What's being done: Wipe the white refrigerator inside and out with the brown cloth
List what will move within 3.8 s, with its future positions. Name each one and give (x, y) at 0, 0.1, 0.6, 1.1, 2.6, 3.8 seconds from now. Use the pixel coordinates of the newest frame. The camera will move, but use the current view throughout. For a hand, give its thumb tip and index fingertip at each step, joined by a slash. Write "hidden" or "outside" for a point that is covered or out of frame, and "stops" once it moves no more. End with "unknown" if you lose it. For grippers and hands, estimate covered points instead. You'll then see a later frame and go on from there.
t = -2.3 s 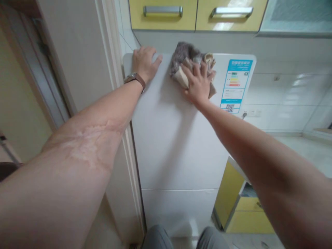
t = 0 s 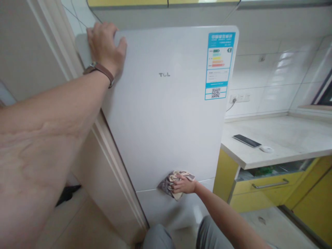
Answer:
brown patterned cloth: (176, 184) (184, 183) (187, 99) (169, 43) (216, 111) (208, 169)
left hand: (126, 42)/(120, 34) (126, 41)/(120, 34) (128, 42)/(125, 39) (129, 40)/(127, 37) (128, 39)/(118, 35) (122, 35)/(110, 31)
right hand: (177, 188)/(173, 191) (184, 187)/(181, 192) (191, 113)/(178, 105) (163, 71)/(156, 41) (203, 124)/(209, 108) (205, 179)/(202, 170)

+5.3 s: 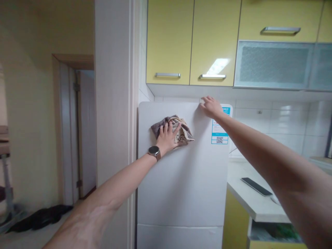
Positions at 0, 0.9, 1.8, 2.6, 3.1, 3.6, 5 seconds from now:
brown patterned cloth: (173, 130) (151, 117) (150, 147) (148, 187) (150, 212) (153, 130) (175, 183)
left hand: (182, 143)/(180, 124) (162, 122)/(153, 106) (161, 156)/(152, 140) (154, 198)/(152, 180) (147, 221)/(161, 217) (161, 137)/(160, 122) (181, 196)/(188, 181)

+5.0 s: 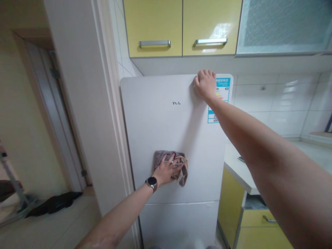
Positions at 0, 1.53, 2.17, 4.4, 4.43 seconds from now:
brown patterned cloth: (171, 166) (184, 128) (178, 204) (205, 201) (203, 204)
left hand: (177, 178)/(184, 164) (194, 142)/(198, 124) (181, 209)/(190, 207) (211, 206)/(221, 208) (210, 207)/(219, 210)

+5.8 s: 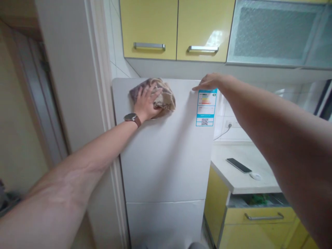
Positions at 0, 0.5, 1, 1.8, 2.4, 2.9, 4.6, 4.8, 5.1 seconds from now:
brown patterned cloth: (154, 97) (131, 120) (173, 122) (192, 149) (133, 150) (147, 157) (139, 194) (152, 196) (184, 195)
left hand: (162, 108)/(161, 90) (142, 127)/(135, 112) (181, 135)/(184, 118) (196, 160)/(203, 148) (142, 161)/(142, 146) (154, 168)/(156, 155) (137, 201)/(150, 196) (152, 201)/(164, 198) (189, 199)/(195, 198)

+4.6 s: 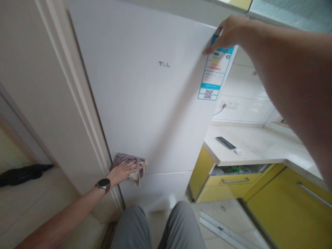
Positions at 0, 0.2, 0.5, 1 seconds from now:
brown patterned cloth: (130, 167) (144, 169) (175, 168) (176, 167)
left hand: (127, 173)/(141, 169) (144, 173)/(156, 171) (179, 171)/(184, 170) (178, 171)/(184, 169)

